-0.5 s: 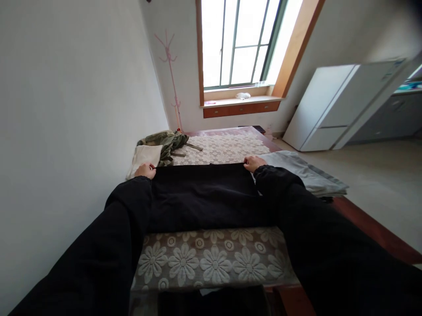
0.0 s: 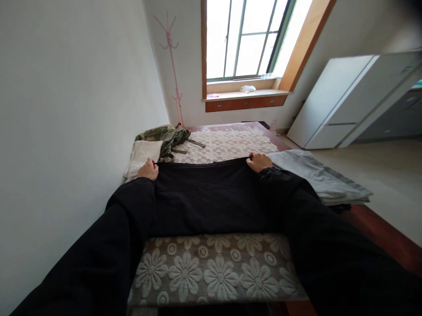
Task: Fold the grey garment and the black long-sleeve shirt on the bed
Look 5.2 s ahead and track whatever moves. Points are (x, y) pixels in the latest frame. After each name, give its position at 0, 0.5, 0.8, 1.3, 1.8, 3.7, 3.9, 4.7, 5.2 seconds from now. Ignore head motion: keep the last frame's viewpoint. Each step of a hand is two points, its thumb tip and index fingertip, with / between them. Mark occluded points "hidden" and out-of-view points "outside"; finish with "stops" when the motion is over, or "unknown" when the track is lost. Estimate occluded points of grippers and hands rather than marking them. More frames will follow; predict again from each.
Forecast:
black shirt: (208, 197) (205, 199) (205, 199) (206, 198) (207, 198) (212, 226) (212, 226) (209, 210) (207, 204)
left hand: (155, 166)/(154, 164) (155, 180)/(150, 173) (142, 223)/(134, 224) (140, 228)/(135, 228) (139, 230)/(133, 233) (121, 278)/(117, 270) (124, 287)/(122, 273) (125, 213)/(126, 214) (149, 190)/(147, 190)
right hand: (248, 161)/(248, 160) (251, 179)/(251, 175) (280, 223)/(285, 227) (281, 228)/(284, 227) (279, 227)/(282, 228) (309, 266)/(303, 248) (312, 271)/(301, 254) (292, 198)/(287, 196) (262, 184)/(261, 181)

